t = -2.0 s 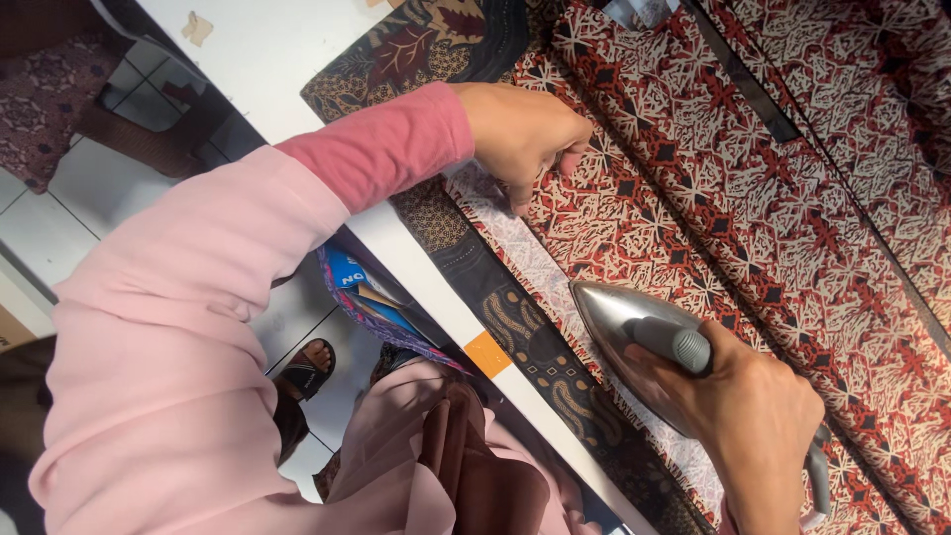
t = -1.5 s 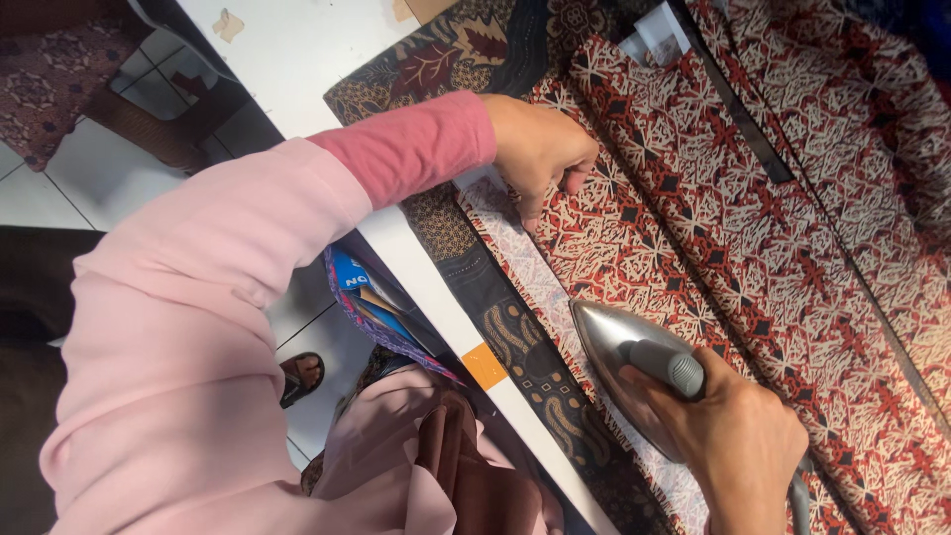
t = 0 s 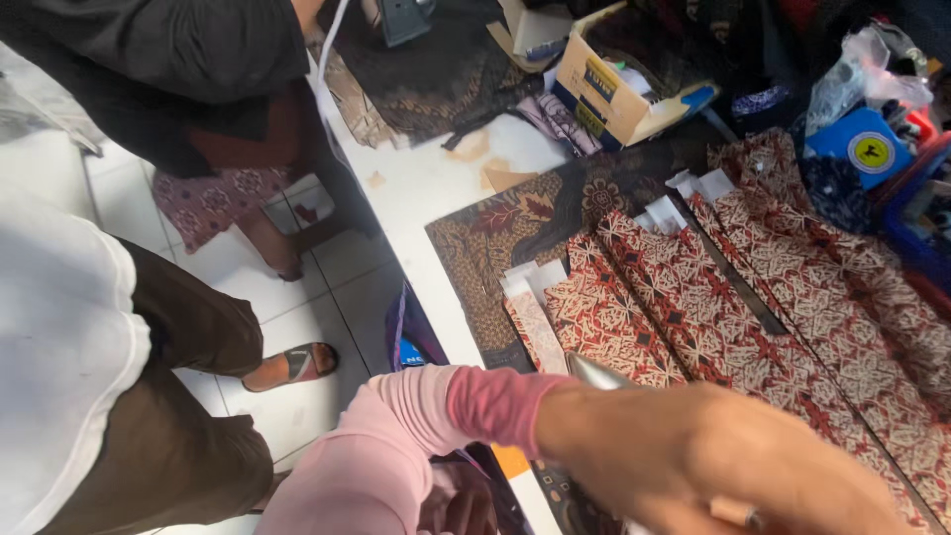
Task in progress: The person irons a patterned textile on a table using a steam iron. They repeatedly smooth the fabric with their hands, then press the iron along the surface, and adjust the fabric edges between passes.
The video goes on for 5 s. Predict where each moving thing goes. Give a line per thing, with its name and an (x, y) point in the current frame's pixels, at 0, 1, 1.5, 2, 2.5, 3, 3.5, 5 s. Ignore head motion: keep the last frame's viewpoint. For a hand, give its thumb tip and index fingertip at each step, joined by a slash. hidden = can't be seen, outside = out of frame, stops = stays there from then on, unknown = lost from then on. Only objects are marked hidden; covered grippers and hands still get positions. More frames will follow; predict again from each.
silver steam iron with grey handle: (602, 377) (635, 392) (625, 380) (588, 346) (682, 519) outside outside outside
right hand: (625, 439)/(673, 450) (607, 373)/(662, 379) (598, 363)/(652, 368) (566, 335)/(615, 335) (662, 504)/(706, 502) (846, 500)/(861, 525) outside outside

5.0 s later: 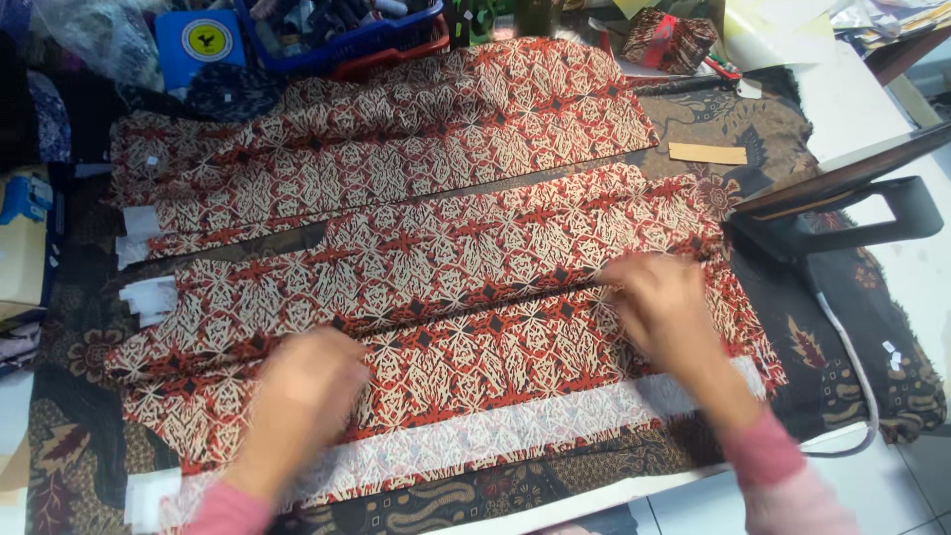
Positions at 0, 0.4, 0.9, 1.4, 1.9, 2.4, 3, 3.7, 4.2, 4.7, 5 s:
red batik fabric panel: (468, 379) (468, 336) (481, 353) (469, 351) (475, 343) (474, 342) (475, 334) (466, 311) (471, 305) (469, 313) (469, 313)
left hand: (360, 374)/(354, 364) (439, 432)/(458, 398) (443, 387)/(430, 380) (587, 365)/(578, 320) (635, 353)/(621, 306) (640, 359)/(626, 310) (647, 358)/(658, 317) (667, 346)/(716, 350) (666, 354)/(724, 350) (672, 359)/(713, 355) (663, 365)/(699, 361)
right hand: (610, 301)/(603, 279) (628, 384)/(634, 339) (716, 350)/(706, 331) (723, 333)/(733, 296) (733, 325)/(759, 287) (732, 325)/(764, 285) (741, 328)/(779, 287) (760, 326)/(799, 290) (762, 328)/(804, 291) (794, 330)/(811, 303) (726, 371)/(753, 323)

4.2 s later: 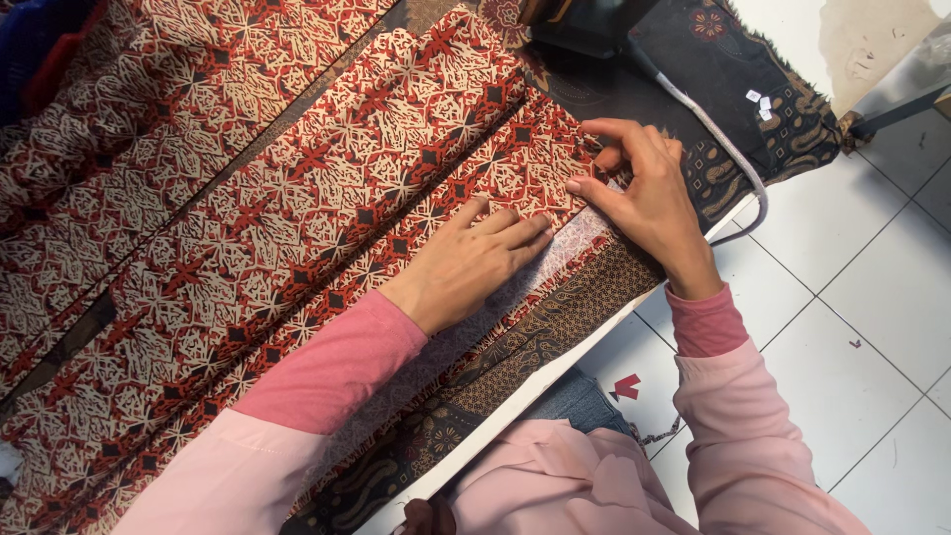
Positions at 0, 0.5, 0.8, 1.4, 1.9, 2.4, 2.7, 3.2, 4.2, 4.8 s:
silver steam iron with grey handle: (584, 21) (584, 21) (584, 21) (584, 21) (584, 21) (588, 7) (628, 112) (550, 165) (546, 156) (512, 203)
red batik fabric panel: (319, 312) (329, 317) (329, 317) (329, 317) (329, 317) (329, 317) (329, 317) (329, 317) (325, 363) (331, 359)
left hand: (496, 267)/(546, 230) (508, 264)/(545, 236) (505, 273)/(539, 247) (510, 270)/(548, 239) (509, 266)/(549, 232) (505, 264)/(536, 226) (499, 264)/(523, 234) (440, 299)/(402, 263) (422, 346)/(370, 288) (410, 328)/(371, 273)
right hand: (569, 187)/(586, 127) (589, 178)/(585, 145) (551, 254)/(546, 196) (559, 258)/(576, 200) (603, 189)/(620, 124) (607, 32)/(613, 16) (627, 144)/(619, 97) (553, 200)/(525, 169) (561, 179)/(528, 157) (506, 235)/(491, 209)

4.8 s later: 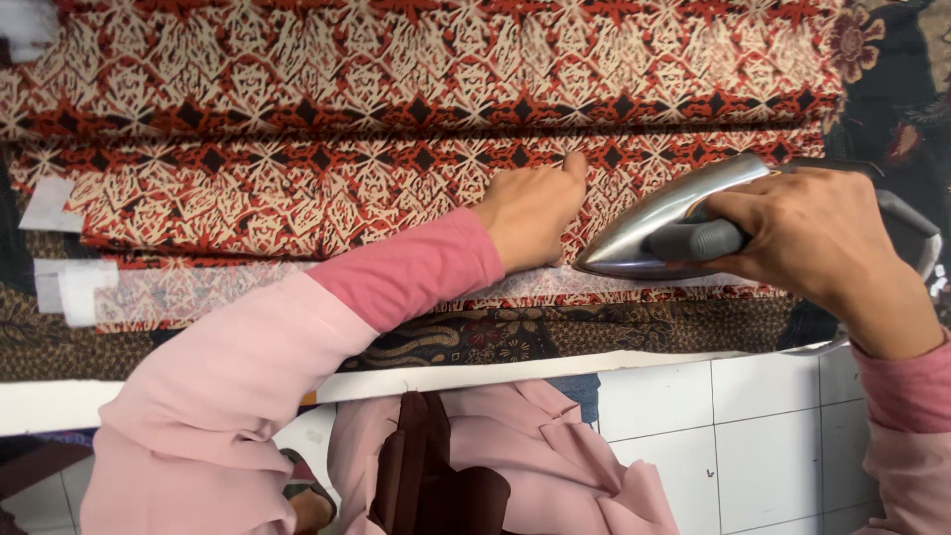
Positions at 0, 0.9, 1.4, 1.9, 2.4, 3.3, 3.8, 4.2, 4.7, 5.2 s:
silver steam iron with grey handle: (695, 226) (698, 216) (705, 213) (654, 218) (588, 222) (587, 227) (495, 227) (504, 235) (512, 233) (492, 240)
red batik fabric panel: (416, 193) (437, 164) (440, 158) (426, 164) (416, 195) (447, 189) (436, 170) (412, 183) (431, 171) (423, 164)
left hand: (546, 241)/(566, 167) (483, 258)/(489, 177) (463, 236)/(476, 168) (462, 211)/(482, 153) (268, 274)/(279, 200) (357, 272)/(341, 174) (317, 262)/(316, 173) (174, 289)/(179, 231) (266, 284)/(246, 205) (256, 280)/(230, 198)
right hand: (710, 250)/(723, 220) (702, 245)/(703, 206) (707, 241)/(708, 206) (646, 246)/(655, 206) (565, 260)/(594, 222) (562, 264)/(592, 224) (458, 268)/(480, 223) (462, 276)/(480, 216) (469, 275)/(489, 209) (445, 283)/(483, 229)

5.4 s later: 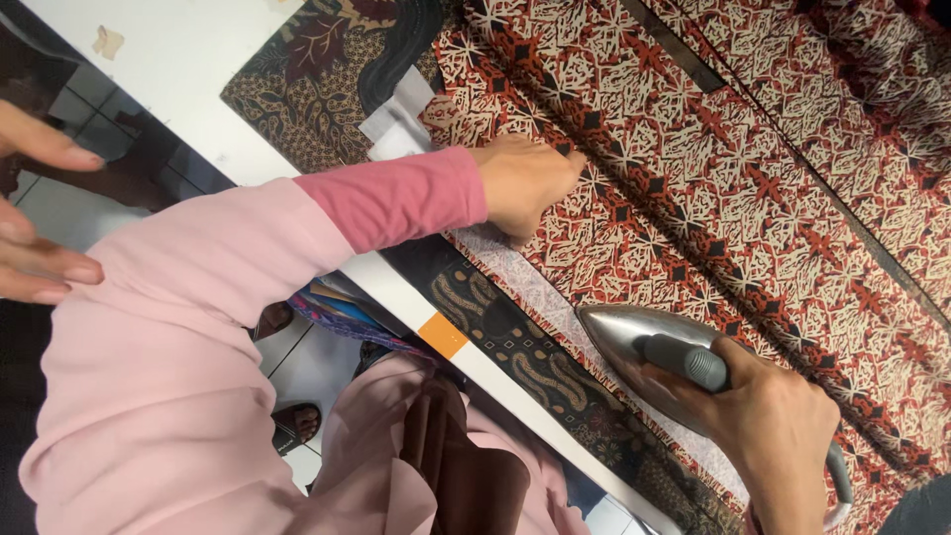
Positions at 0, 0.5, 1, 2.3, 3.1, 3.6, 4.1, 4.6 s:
silver steam iron with grey handle: (675, 366) (635, 331) (601, 304) (561, 273) (626, 283) outside outside outside
red batik fabric panel: (654, 267) (652, 254) (624, 240) (606, 214) (724, 407) (724, 407) (693, 390) (775, 358)
left hand: (510, 239)/(566, 164) (508, 243)/(561, 164) (445, 183)/(490, 135) (440, 196)/(476, 142) (585, 145)/(593, 125) (439, 263)/(453, 249) (526, 255)/(536, 236) (746, 152)/(755, 129)
right hand: (655, 377)/(708, 362) (614, 334)/(671, 319) (584, 303)/(644, 293) (541, 273)/(607, 267) (566, 240)/(579, 239) outside outside outside

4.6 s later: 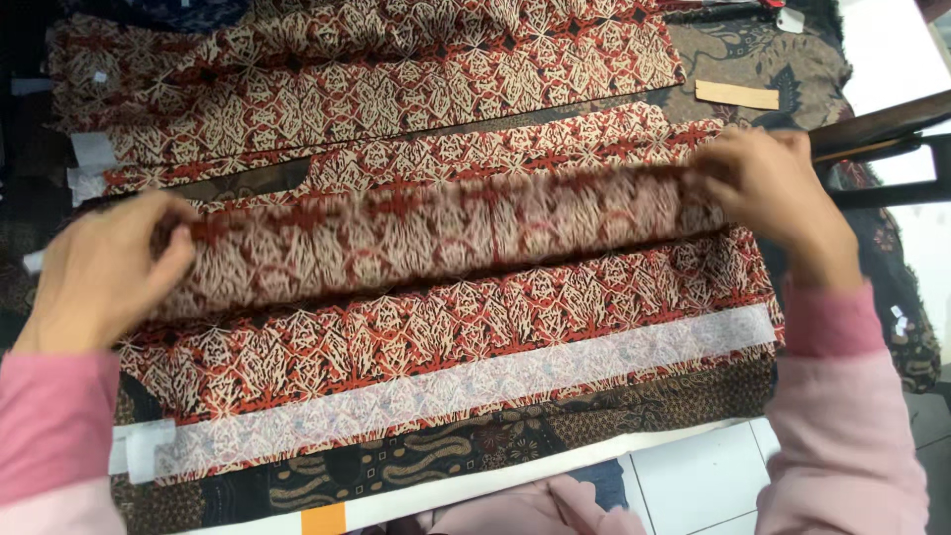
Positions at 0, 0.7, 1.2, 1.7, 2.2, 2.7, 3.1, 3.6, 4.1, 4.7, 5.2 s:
red batik fabric panel: (453, 238) (435, 181) stops
red batik fabric panel: (461, 342) (461, 342) (479, 269) (508, 261) (536, 258) (581, 249) (595, 242) (623, 241) (666, 239) (688, 222) (675, 216)
left hand: (188, 236)/(187, 214) (436, 400)/(432, 360) (419, 369)/(425, 355) (432, 320)/(416, 307) (575, 292)/(567, 246) (605, 278)/(596, 247) (608, 284)/(601, 256) (608, 287)/(605, 262) (608, 276)/(672, 265) (612, 278)/(680, 278) (594, 298)/(676, 285)
right hand: (692, 179)/(687, 166) (601, 304)/(595, 287) (587, 349)/(580, 302) (692, 278)/(684, 263) (701, 262)/(720, 227) (690, 260)/(719, 227) (691, 261)/(724, 226) (693, 256)/(731, 224) (710, 253)/(746, 220) (715, 259)/(755, 223) (740, 257)/(784, 224)

